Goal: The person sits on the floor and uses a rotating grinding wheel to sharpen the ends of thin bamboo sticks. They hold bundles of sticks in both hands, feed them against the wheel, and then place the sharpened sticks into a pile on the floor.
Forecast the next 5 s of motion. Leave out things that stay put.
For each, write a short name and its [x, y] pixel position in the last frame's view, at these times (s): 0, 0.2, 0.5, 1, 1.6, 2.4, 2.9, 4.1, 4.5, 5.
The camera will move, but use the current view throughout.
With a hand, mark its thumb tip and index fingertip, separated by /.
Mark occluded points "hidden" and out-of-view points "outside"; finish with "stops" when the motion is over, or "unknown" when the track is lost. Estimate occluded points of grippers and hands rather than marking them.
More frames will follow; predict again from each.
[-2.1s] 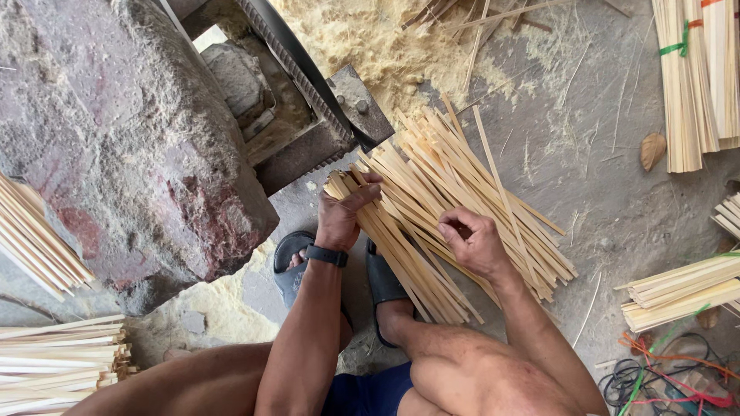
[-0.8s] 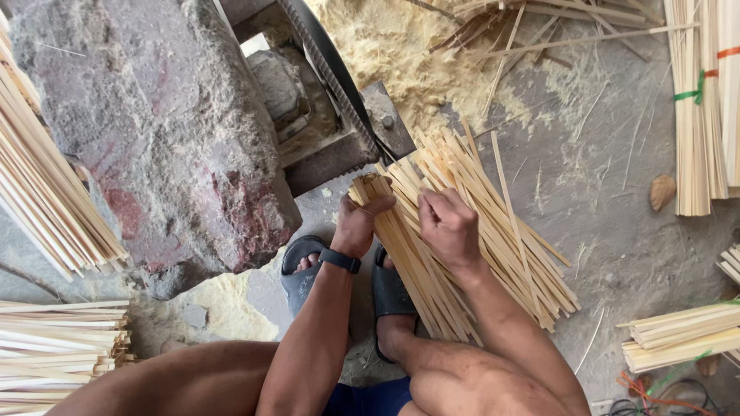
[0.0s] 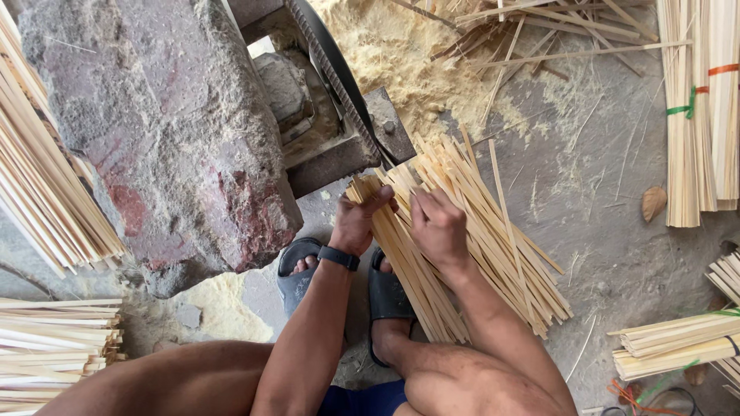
bundle of bamboo sticks: [407, 257] [406, 256] [400, 269] [380, 285] [611, 361] [418, 273] [401, 261] [402, 255] stops
single bamboo stick: hidden [418, 255] [506, 200] [531, 172] stops
left hand: [391, 186]/[389, 184] [388, 181]/[389, 181] [379, 202]/[378, 194] [358, 227]/[366, 220] outside/[736, 255] [410, 195]/[411, 186] [386, 200]/[389, 193] [394, 196]/[392, 188] [391, 193]/[391, 183] [399, 194]/[397, 182]
right hand: [407, 185]/[406, 174] [396, 171]/[395, 161] [444, 193]/[469, 179] [362, 215]/[383, 235] [552, 369]/[581, 320] [397, 218]/[401, 205] [411, 202]/[413, 193] [420, 224]/[424, 207] [398, 188]/[399, 182] [416, 215]/[415, 210]

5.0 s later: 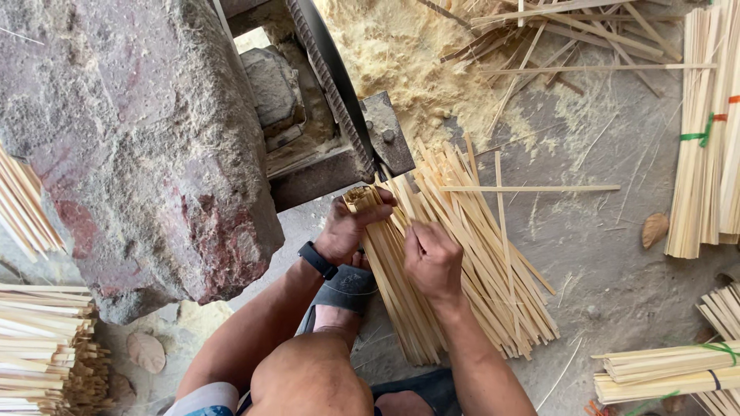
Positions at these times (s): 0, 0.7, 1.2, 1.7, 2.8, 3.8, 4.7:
right hand: [410, 226]/[409, 220] [407, 223]/[408, 215] [416, 242]/[418, 230] [407, 206]/[405, 197] [403, 208]/[402, 198] [418, 229]/[421, 212] [395, 189]/[396, 193]

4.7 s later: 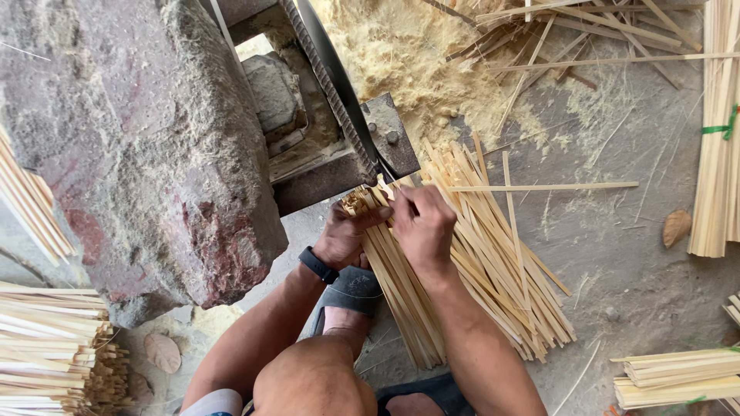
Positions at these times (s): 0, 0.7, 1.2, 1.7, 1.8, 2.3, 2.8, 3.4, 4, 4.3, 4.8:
right hand: [400, 191]/[401, 195] [396, 196]/[398, 188] [417, 236]/[415, 231] [419, 238]/[426, 224] [421, 246]/[421, 237] [411, 210]/[408, 200] [419, 232]/[419, 219] [394, 196]/[398, 185] [403, 201]/[403, 192] [424, 235]/[431, 222] [399, 196]/[400, 189]

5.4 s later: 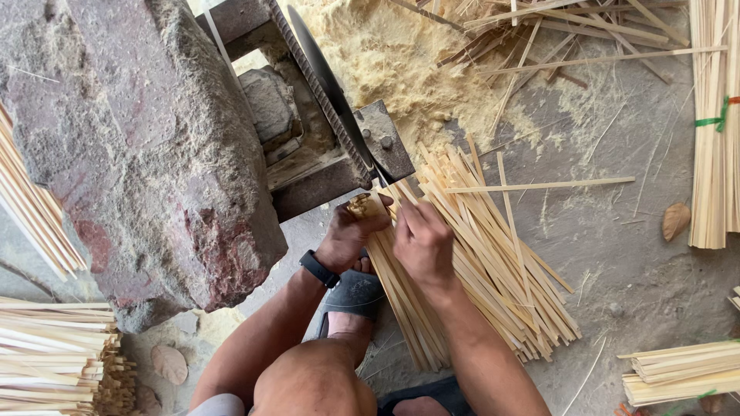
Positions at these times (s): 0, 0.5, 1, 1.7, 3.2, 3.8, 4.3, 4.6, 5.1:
left hand: [395, 214]/[398, 199] [396, 208]/[397, 195] [391, 215]/[391, 213] [386, 209]/[383, 206] [389, 212]/[390, 203] [397, 208]/[401, 197] [394, 209]/[399, 203] [389, 208]/[393, 205] [388, 205]/[391, 202]
right hand: [401, 209]/[399, 200] [415, 242]/[413, 232] [416, 229]/[421, 213] [407, 220]/[409, 219] [402, 210]/[400, 202] [413, 223]/[410, 216] [417, 248]/[421, 239] [409, 215]/[408, 210] [422, 224]/[422, 215]

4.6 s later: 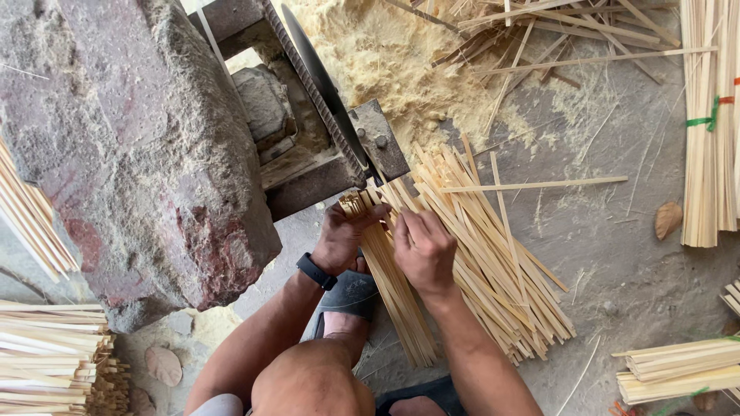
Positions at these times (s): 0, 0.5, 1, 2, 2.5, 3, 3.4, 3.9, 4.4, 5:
right hand: [404, 214]/[403, 209] [417, 223]/[417, 214] [389, 195]/[387, 193] [407, 250]/[409, 241] [408, 226]/[408, 218] [410, 238]/[415, 224] [387, 193]/[386, 193] [403, 220]/[402, 213] [408, 242]/[411, 233] [415, 226]/[420, 212]

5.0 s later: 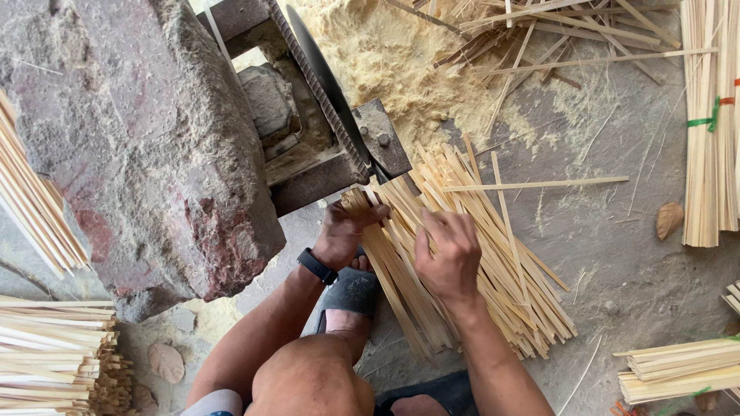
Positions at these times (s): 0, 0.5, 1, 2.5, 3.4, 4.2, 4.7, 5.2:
single bamboo stick: hidden hidden hidden hidden hidden hidden [417, 269] [408, 239]
right hand: [417, 224]/[422, 210] [391, 191]/[390, 186] [400, 208]/[402, 200] [391, 199]/[392, 189] [423, 231]/[427, 219] [409, 215]/[409, 205] [417, 236]/[423, 235] [392, 200]/[400, 206]

